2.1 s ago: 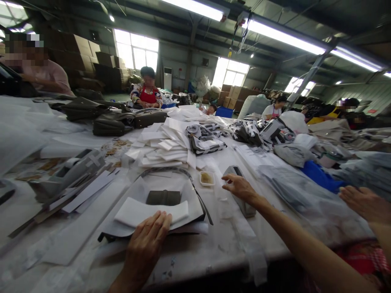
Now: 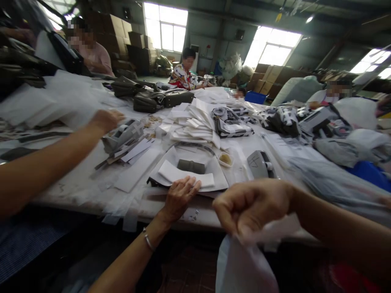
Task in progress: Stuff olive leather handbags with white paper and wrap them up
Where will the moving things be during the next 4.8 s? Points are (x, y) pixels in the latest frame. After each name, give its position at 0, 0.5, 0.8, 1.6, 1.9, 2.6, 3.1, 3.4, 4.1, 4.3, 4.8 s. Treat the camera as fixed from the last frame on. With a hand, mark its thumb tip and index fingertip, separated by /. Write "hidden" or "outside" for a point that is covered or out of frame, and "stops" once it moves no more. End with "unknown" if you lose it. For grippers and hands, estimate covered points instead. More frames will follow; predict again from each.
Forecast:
white tissue paper strip: (244, 260) (208, 181) (204, 178) (191, 173) (190, 178) (206, 177) (208, 173) (206, 172) (218, 168) stops
left hand: (195, 190)/(202, 183) (193, 187)/(199, 179) (194, 186)/(202, 178) (176, 176)/(186, 165) (174, 177)/(185, 164) (196, 187)/(206, 177) (197, 189)/(206, 179) (197, 189)/(201, 181) (194, 189)/(208, 176) (196, 187)/(208, 179) (197, 187)/(208, 180)
right hand: (241, 234)/(238, 231) (210, 147)/(207, 148) (208, 148)/(202, 145) unknown

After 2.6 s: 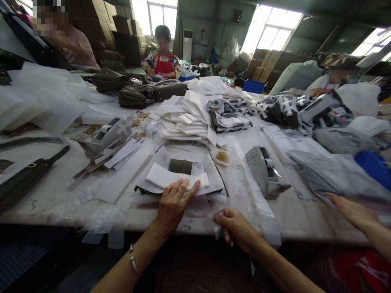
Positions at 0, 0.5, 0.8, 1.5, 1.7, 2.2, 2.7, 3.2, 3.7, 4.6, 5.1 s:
white tissue paper strip: (199, 181) (200, 177) (199, 175) (211, 172) (209, 172) (210, 172) (206, 179) (200, 191) (202, 185) (206, 181) (208, 180)
left hand: (188, 192)/(199, 181) (189, 195)/(199, 183) (189, 195)/(193, 185) (186, 194)/(200, 179) (189, 192)/(201, 183) (190, 192)/(201, 183) (193, 194)/(202, 183) (195, 193)/(204, 185) (190, 194)/(205, 183) (195, 196)/(209, 187) (196, 195)/(209, 186)
right hand: (212, 215)/(217, 223) (203, 202)/(201, 194) (207, 212)/(194, 191) (222, 156)/(221, 163) (217, 174)/(221, 179) (211, 162)/(213, 161) (207, 204)/(204, 208) (194, 166)/(194, 167) (203, 165)/(201, 165) (217, 240)/(211, 242) (213, 267)/(210, 254)

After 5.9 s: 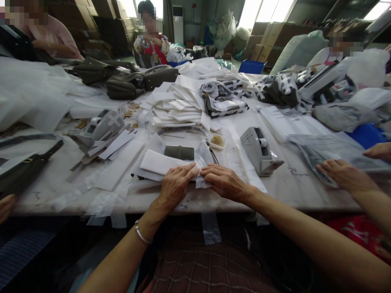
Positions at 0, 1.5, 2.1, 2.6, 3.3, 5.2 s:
white tissue paper strip: (202, 166) (204, 161) (206, 164) (199, 156) (201, 165) (201, 163)
left hand: (187, 177)/(199, 169) (200, 178)/(202, 177) (199, 179)/(203, 180) (202, 179)/(197, 179) (205, 180)/(200, 176) (200, 176)/(200, 168)
right hand: (208, 182)/(205, 184) (203, 178)/(203, 181) (209, 207)/(201, 208) (197, 170)/(202, 173) (194, 165)/(200, 163) (289, 157)/(289, 161)

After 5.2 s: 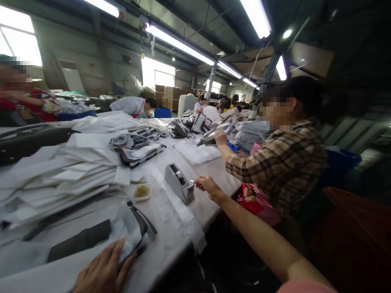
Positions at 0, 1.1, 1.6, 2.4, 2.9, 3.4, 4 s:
white tissue paper strip: (127, 236) (130, 237) (129, 234) (129, 232) (140, 223) stops
small piece of clear tape: (192, 181) (113, 239) (123, 226) hidden hidden hidden hidden
left hand: (126, 258)/(127, 244) (141, 255)/(128, 243) (140, 258)/(128, 244) (141, 259)/(128, 249) (105, 276)/(114, 263) (64, 286)/(57, 274) (82, 252)/(73, 261)
right hand: (196, 182)/(197, 185) (123, 235)/(115, 232) (117, 224)/(110, 219) (112, 229)/(115, 224) (114, 247)/(99, 243) (133, 250)/(105, 256) (117, 275)/(88, 275)

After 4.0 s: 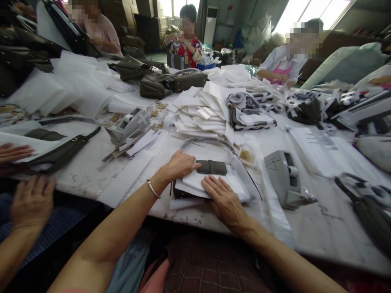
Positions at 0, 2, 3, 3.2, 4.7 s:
white tissue paper strip: hidden hidden hidden (270, 195) (285, 190)
right hand: (211, 197)/(200, 182) (198, 188)/(200, 183) (251, 160)/(247, 156) (261, 168)/(261, 169) (317, 219)/(315, 226)

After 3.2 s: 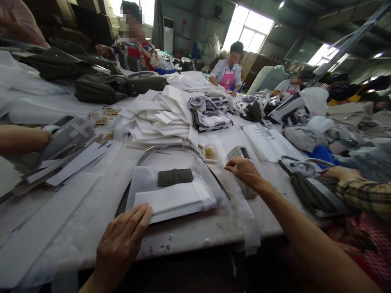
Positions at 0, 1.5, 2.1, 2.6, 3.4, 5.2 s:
olive handbag with white foam padding: (172, 189) (172, 189) (172, 189) (172, 189) (171, 177) (111, 150)
white tissue paper strip: (203, 187) (203, 187) (203, 187) (203, 187) (185, 155) hidden
white tissue paper strip: (235, 191) (244, 186) outside (143, 205) (120, 197) (106, 151)
left hand: (140, 222)/(152, 209) (139, 225)/(152, 212) (144, 226)/(151, 213) (139, 226)/(144, 212) (105, 224)/(108, 204) unknown
right hand: (225, 167)/(225, 168) (271, 207)/(271, 213) (56, 264)/(89, 244) (143, 146)/(147, 147) (188, 233)/(183, 234) (145, 184)/(148, 182)

